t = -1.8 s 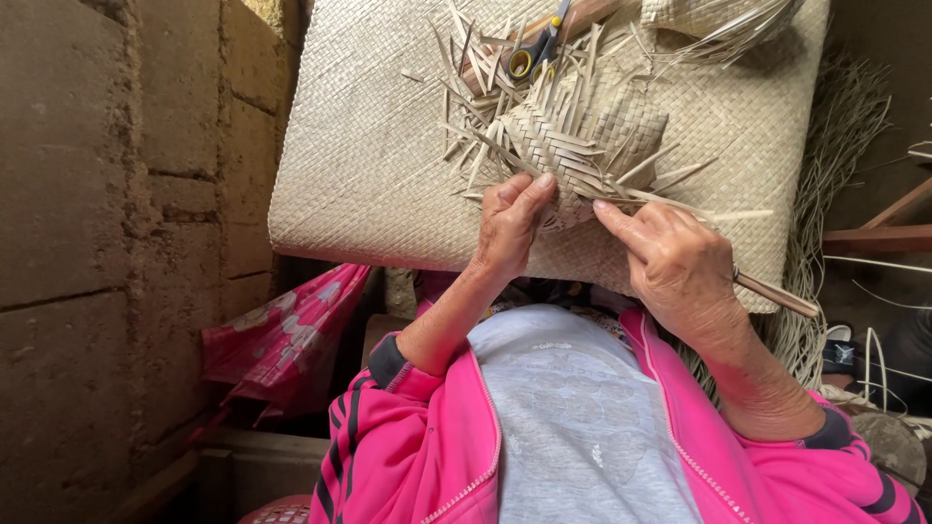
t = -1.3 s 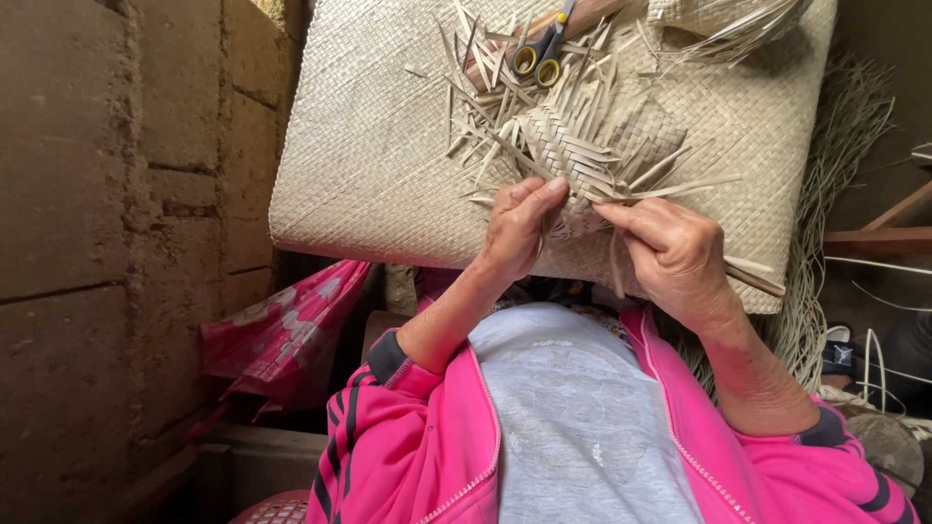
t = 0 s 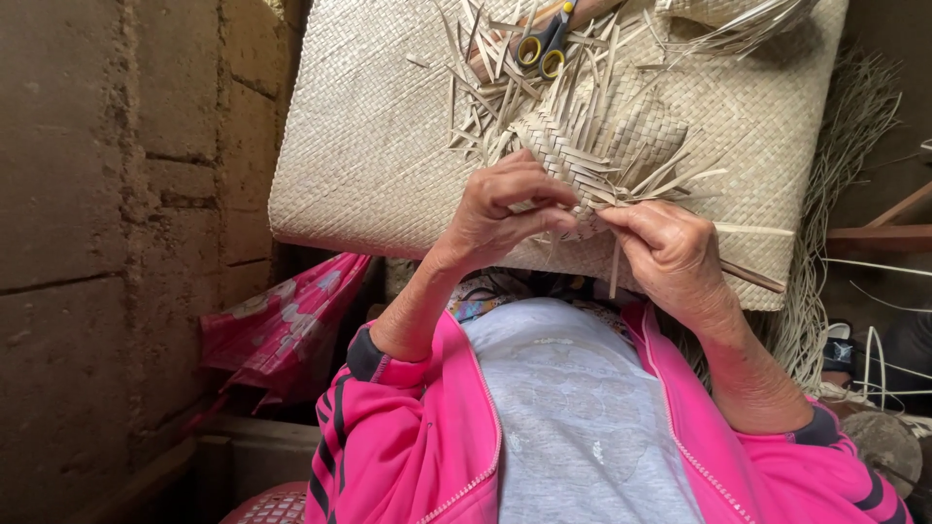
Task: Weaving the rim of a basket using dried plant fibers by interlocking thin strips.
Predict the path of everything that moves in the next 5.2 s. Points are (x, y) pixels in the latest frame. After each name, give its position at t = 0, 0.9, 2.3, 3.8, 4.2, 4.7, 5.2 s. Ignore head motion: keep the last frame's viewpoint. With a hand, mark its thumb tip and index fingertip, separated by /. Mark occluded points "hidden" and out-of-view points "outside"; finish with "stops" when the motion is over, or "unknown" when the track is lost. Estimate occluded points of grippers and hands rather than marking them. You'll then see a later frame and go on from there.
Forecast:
partly woven palm-strip basket: (600, 154) (600, 155) (584, 152) (605, 192) (607, 218) (625, 150) (638, 139)
metal weaving awl with slim handle: (728, 268) (728, 272) (711, 305) (714, 326) (722, 291) (733, 243) (715, 200)
left hand: (578, 220)/(583, 202) (572, 203)/(567, 195) (580, 197)/(570, 197) (576, 232)/(566, 229) (564, 245)/(534, 263) (572, 226)/(562, 233) (555, 218)/(540, 224)
right hand: (612, 218)/(599, 216) (605, 225)/(602, 215) (612, 235)/(585, 211) (610, 257)/(618, 271) (625, 244)/(628, 223) (591, 205)/(579, 191) (574, 202)/(583, 195)

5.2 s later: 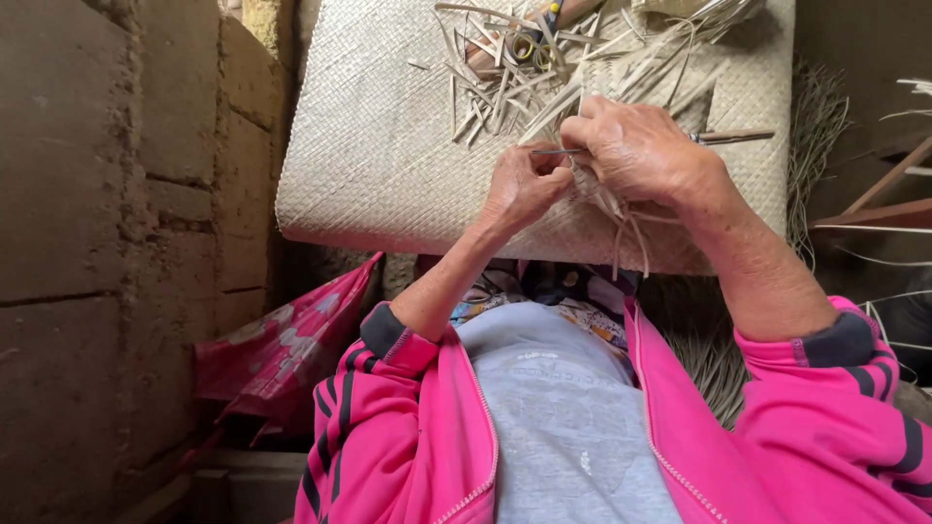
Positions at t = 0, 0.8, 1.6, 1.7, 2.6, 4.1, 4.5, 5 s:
partly woven palm-strip basket: (629, 90) (635, 70) (619, 125) (623, 128) (627, 135) (639, 126) (636, 129) (631, 132)
metal weaving awl with slim handle: (705, 138) (709, 106) (762, 240) (760, 243) (747, 257) (742, 247) stops
left hand: (559, 175)/(545, 180) (590, 177)/(580, 144) (571, 157)/(579, 158) (576, 156)/(582, 160) (595, 175)/(587, 171) (588, 179)/(599, 167) (589, 186)/(587, 179) (595, 191)/(587, 179)
right hand: (575, 159)/(582, 152) (580, 145)/(580, 134) (647, 202)/(619, 177) (653, 205)/(618, 178) (646, 211)/(612, 194) (636, 194)/(624, 185) stops

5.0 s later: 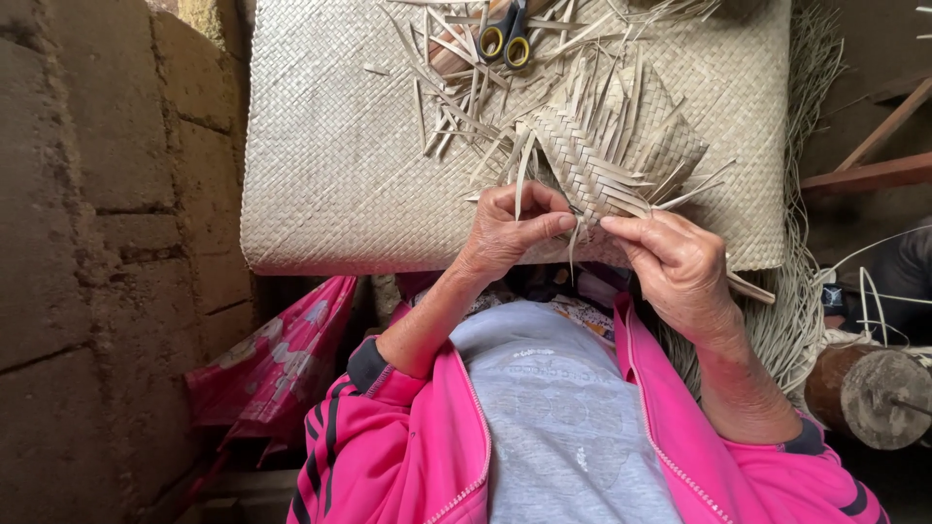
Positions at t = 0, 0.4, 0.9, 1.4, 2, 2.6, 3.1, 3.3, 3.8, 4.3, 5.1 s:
left hand: (576, 221)/(567, 207) (578, 219)/(570, 204) (574, 218)/(567, 204) (571, 220)/(566, 205) (563, 214)/(559, 199) (568, 213)/(565, 205) (569, 209)/(563, 200) (569, 212)/(562, 204) (571, 212)/(566, 197) (568, 218)/(559, 196) (552, 192)/(542, 175)
right hand: (618, 230)/(603, 224) (611, 235)/(602, 225) (610, 234)/(604, 226) (608, 233)/(600, 225) (602, 231)/(593, 221) (605, 229)/(599, 220) (603, 231)/(593, 219) (603, 232)/(593, 220) (606, 230)/(594, 218) (606, 222)/(597, 214) (608, 224)/(581, 203)

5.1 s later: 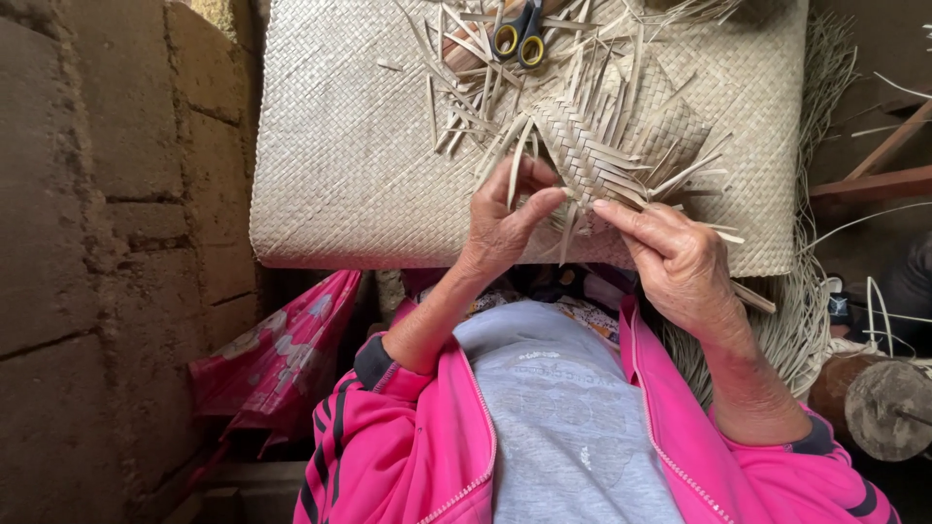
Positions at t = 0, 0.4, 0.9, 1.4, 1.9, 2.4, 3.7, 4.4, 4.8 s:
metal weaving awl with slim handle: (740, 291) (722, 298) (740, 314) (725, 299) (755, 289) (757, 292) (766, 290) (730, 282) (734, 275)
left hand: (564, 191)/(554, 174) (583, 199)/(576, 205) (579, 187)/(576, 188) (595, 197)/(581, 194) (553, 171)/(558, 195) (552, 172)/(554, 199) (577, 185)/(559, 215) (574, 184)/(554, 212) (576, 178)/(564, 214)
right hand: (620, 224)/(594, 202) (616, 222)/(587, 196) (644, 242)/(604, 212) (618, 230)/(583, 203) (637, 230)/(610, 214) (645, 234)/(608, 214) (653, 232)/(610, 216) (610, 219)/(593, 209) (609, 213)/(604, 210)

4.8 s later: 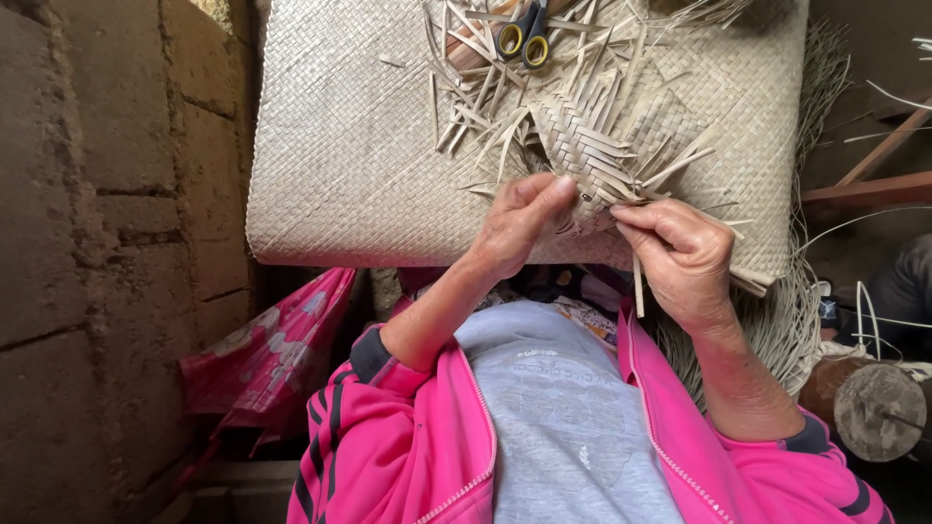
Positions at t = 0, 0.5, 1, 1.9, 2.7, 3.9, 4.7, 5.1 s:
metal weaving awl with slim handle: (738, 281) (739, 275) (731, 271) (734, 261) (735, 266) (739, 258) stops
left hand: (582, 181)/(570, 217) (554, 183)/(562, 170) (570, 201)/(577, 188) (568, 199)/(560, 193) (564, 197)/(561, 183) (565, 200)/(562, 188) (554, 201)/(554, 191) (557, 197)/(560, 185)

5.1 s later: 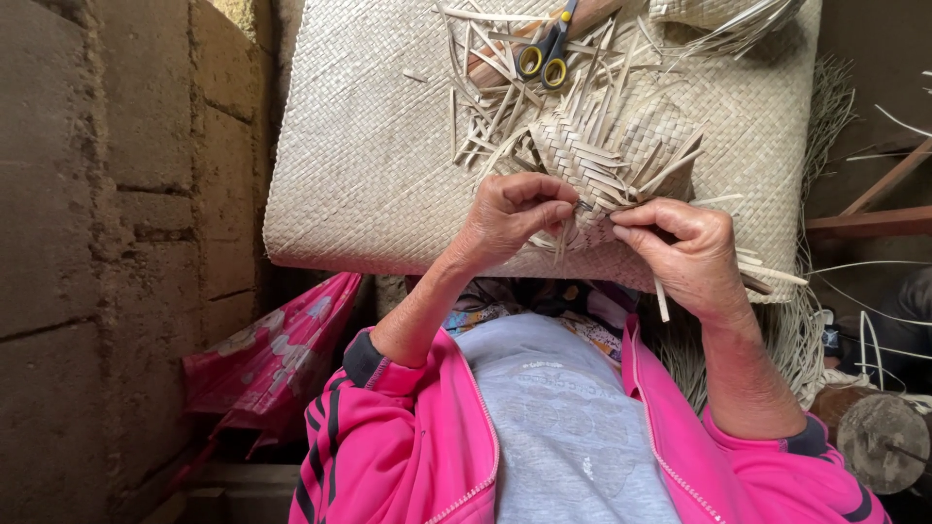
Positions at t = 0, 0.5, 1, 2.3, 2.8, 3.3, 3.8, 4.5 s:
metal weaving awl with slim handle: (747, 279) (736, 280) (732, 289) hidden (720, 280) (729, 301) (679, 308) (623, 315)
left hand: (573, 212)/(576, 201) (569, 202)/(567, 192) (568, 209)/(559, 188) (571, 201)/(574, 192) (564, 199)/(563, 191) (541, 178)/(548, 191) (576, 182)/(584, 201) (611, 186)/(586, 221)
right hand: (613, 229)/(613, 221) (606, 229)/(603, 221) (605, 225)/(600, 218) (607, 229)/(606, 219) (602, 224)/(593, 220) (612, 226)/(597, 214) (622, 238)/(601, 208) (630, 253)/(639, 210)

